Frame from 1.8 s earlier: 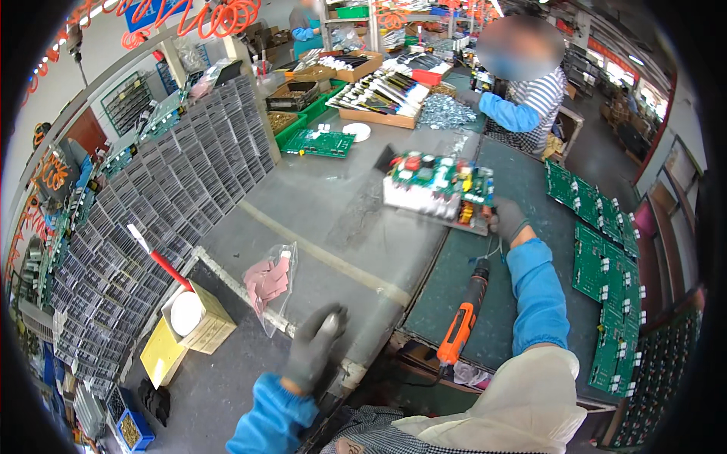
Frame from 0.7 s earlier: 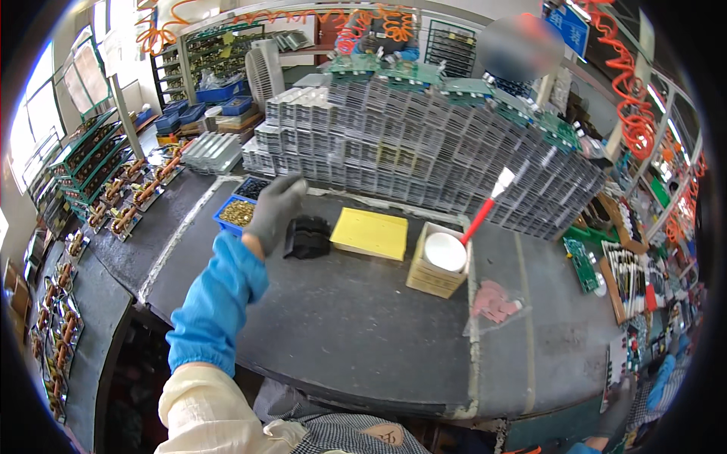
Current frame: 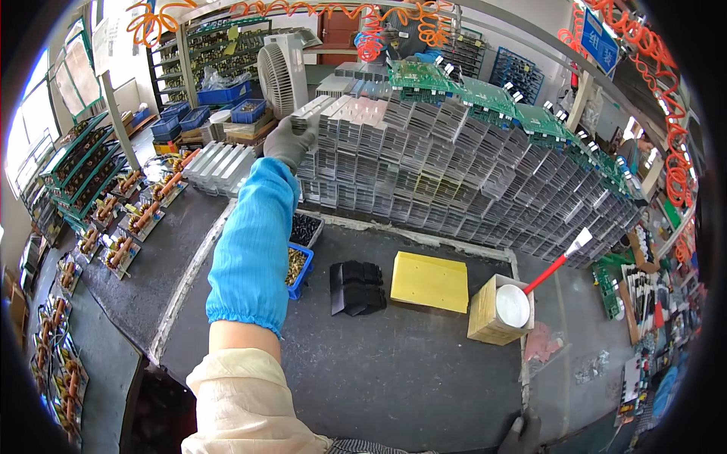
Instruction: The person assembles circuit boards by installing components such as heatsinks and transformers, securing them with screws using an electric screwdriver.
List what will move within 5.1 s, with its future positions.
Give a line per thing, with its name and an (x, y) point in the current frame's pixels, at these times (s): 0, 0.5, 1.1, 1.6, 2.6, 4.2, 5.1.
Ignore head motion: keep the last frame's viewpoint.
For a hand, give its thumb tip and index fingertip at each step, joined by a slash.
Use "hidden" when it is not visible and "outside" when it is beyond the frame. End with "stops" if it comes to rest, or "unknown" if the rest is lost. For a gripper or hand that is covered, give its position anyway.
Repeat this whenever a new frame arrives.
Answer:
aluminium finned heatsink: (311, 110) (322, 308) (429, 401) (424, 376) stops
aluminium finned heatsink: (316, 120) (339, 325) (416, 407) (420, 391) (410, 408) stops
green circuit board with copper coils and wires: hidden hidden hidden hidden hidden (103, 372) (276, 388)
left hand: (314, 132)/(296, 122) (304, 354)/(274, 320) (385, 398)/(378, 375) (398, 393)/(376, 358) (297, 431)/(260, 406) (91, 367)/(93, 361) (266, 383)/(281, 369)
right hand: (518, 421)/(522, 417) (523, 422)/(524, 416) outside (450, 411)/(467, 383) (482, 410)/(492, 385) outside/(396, 449) (312, 447)/(319, 419)

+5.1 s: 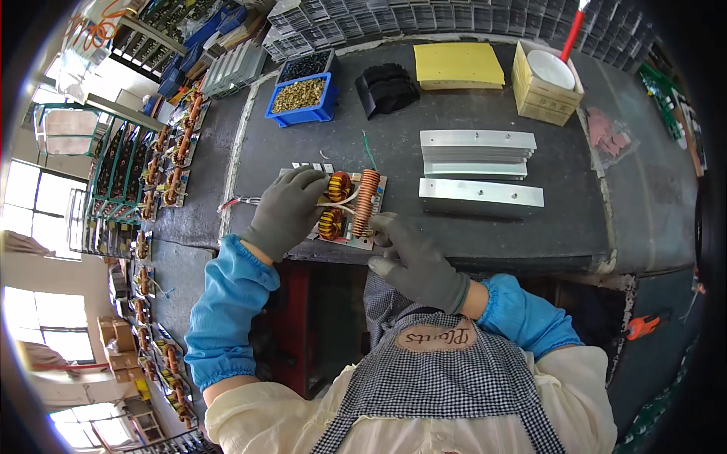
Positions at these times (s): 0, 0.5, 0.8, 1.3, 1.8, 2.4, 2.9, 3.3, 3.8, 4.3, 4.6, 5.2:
green circuit board with copper coils and wires: (329, 207) (334, 201) (331, 204) (327, 207) (316, 211) (313, 211) (312, 205) (313, 203) (310, 221) (312, 207) (303, 217) (309, 211)
left hand: (319, 206)/(327, 182) (339, 237)/(344, 212) (360, 246)/(370, 234) (356, 261)/(367, 241) (298, 209)/(280, 166) (305, 224)/(294, 202) (306, 217)/(293, 197) (301, 220)/(286, 199) (288, 232)/(284, 213) (294, 229)/(279, 213) (306, 228)/(282, 209) (311, 218)/(290, 204)
right hand: (375, 262)/(375, 221) (376, 238)/(374, 204) (374, 236)/(372, 197) (370, 227)/(379, 176) (380, 221)/(365, 176) (351, 159)/(336, 137) (364, 155)/(341, 142) (371, 105)/(363, 97) (280, 211)/(287, 199) (303, 225)/(302, 214) (300, 216)/(302, 200) (341, 161)/(326, 155)

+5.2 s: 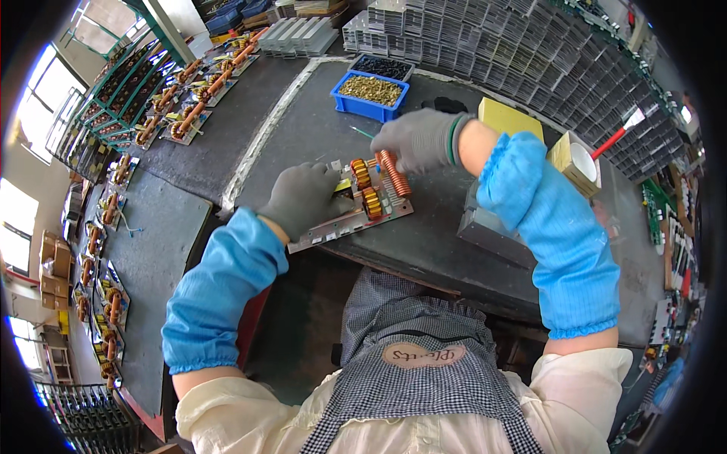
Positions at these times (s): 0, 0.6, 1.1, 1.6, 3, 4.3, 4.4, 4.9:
green circuit board with copper coils and wires: (349, 200) (347, 200) (387, 197) (628, 211) (539, 230) stops
left hand: (345, 207)/(327, 186) (346, 209)/(330, 188) (361, 211)/(344, 173) outside/(567, 100) (478, 257)/(502, 213) (471, 236)/(500, 214) stops
right hand: (404, 166)/(388, 154) (408, 171)/(377, 144) (439, 148)/(412, 98) (634, 251)/(664, 185) (594, 252)/(574, 238) (576, 274)/(580, 247) stops

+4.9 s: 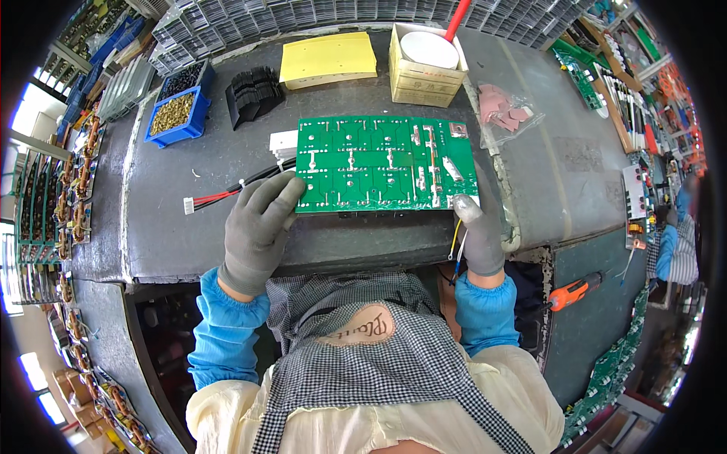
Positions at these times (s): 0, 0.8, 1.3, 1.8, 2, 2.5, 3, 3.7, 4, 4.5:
green circuit board with copper coils and wires: (386, 163) (386, 165) (376, 163) (372, 161) (368, 160) (371, 158) (373, 161) (402, 161) stops
left hand: (295, 217)/(303, 180) (290, 210)/(305, 180) (293, 213)/(300, 181) (246, 186)/(249, 137) (178, 115)/(181, 89) (185, 115)/(184, 105) (148, 107)/(156, 101) (311, 169)/(307, 167) (314, 171)/(310, 168) (316, 168)/(314, 164)
right hand: (461, 197)/(463, 153) (462, 195)/(461, 154) (439, 258)/(486, 206) (317, 263)/(312, 213) (316, 265)/(308, 216) (319, 264)/(308, 217) (318, 262)/(310, 216) (301, 256)/(297, 208) (350, 277)/(352, 233) (574, 284)/(582, 266)

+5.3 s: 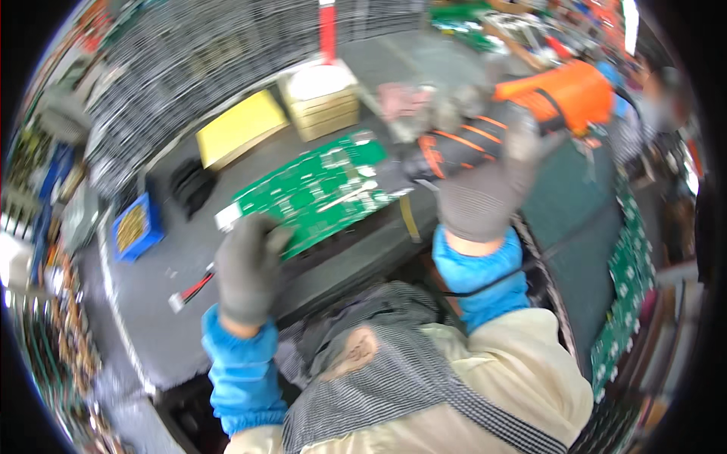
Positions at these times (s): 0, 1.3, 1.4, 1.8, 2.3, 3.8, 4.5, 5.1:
green circuit board with copper coils and wires: (312, 195) (290, 206) (290, 206) (290, 206) (290, 206) (294, 208) stops
orange electric screwdriver: (517, 119) (415, 119) (421, 127) (425, 129) (430, 131) (442, 150) (438, 170) (445, 177)
small brass screw: hidden hidden hidden (291, 224) (288, 223) (312, 223) (308, 225) (295, 227)
left hand: (283, 234)/(273, 232) (277, 237)/(266, 232) (276, 237)/(266, 231) (282, 234)/(270, 231) (283, 233)/(270, 233) (288, 236)/(265, 222) (304, 246)/(269, 221) (303, 245)/(275, 219)
right hand: (536, 129)/(481, 112) (422, 125)/(373, 61) (438, 127)/(385, 59) (447, 119)/(398, 60) (451, 122)/(406, 65) (398, 181)/(379, 43) (412, 207)/(389, 52) (464, 211)/(401, 49)

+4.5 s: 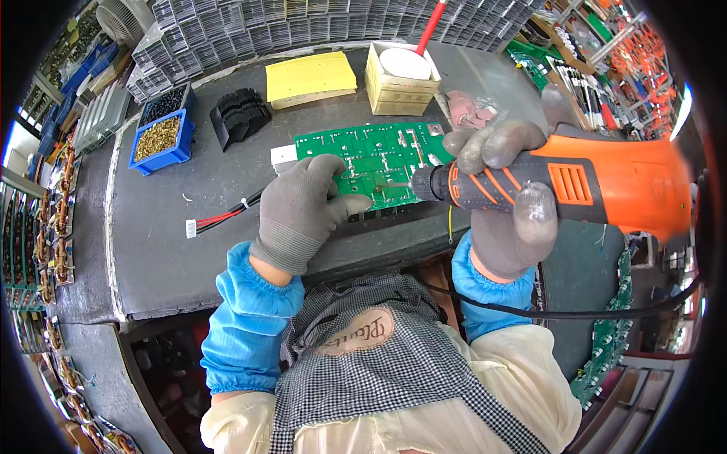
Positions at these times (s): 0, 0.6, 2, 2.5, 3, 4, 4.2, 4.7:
orange electric screwdriver: (559, 184) (565, 191) (549, 159) (561, 158) (461, 49) (573, 148) (582, 161) (564, 141)
small brass screw: (378, 188) (366, 185) (352, 179) (379, 190) stops
small brass screw: hidden hidden hidden hidden hidden (355, 175) (358, 187) (365, 190)
left hand: (362, 207)/(337, 171) (361, 206)/(343, 171) (353, 194)/(350, 173) (351, 195)/(345, 162) (350, 195)/(344, 165) (358, 190)/(353, 180) (363, 199)/(360, 190) (354, 214)/(318, 150)
right hand: (542, 202)/(547, 84) (578, 217)/(560, 88) (566, 171)/(542, 72) (524, 167)/(539, 68) (396, 76)/(393, 50) (630, 180)/(578, 52) (637, 207)/(595, 71) (600, 149)/(560, 64)

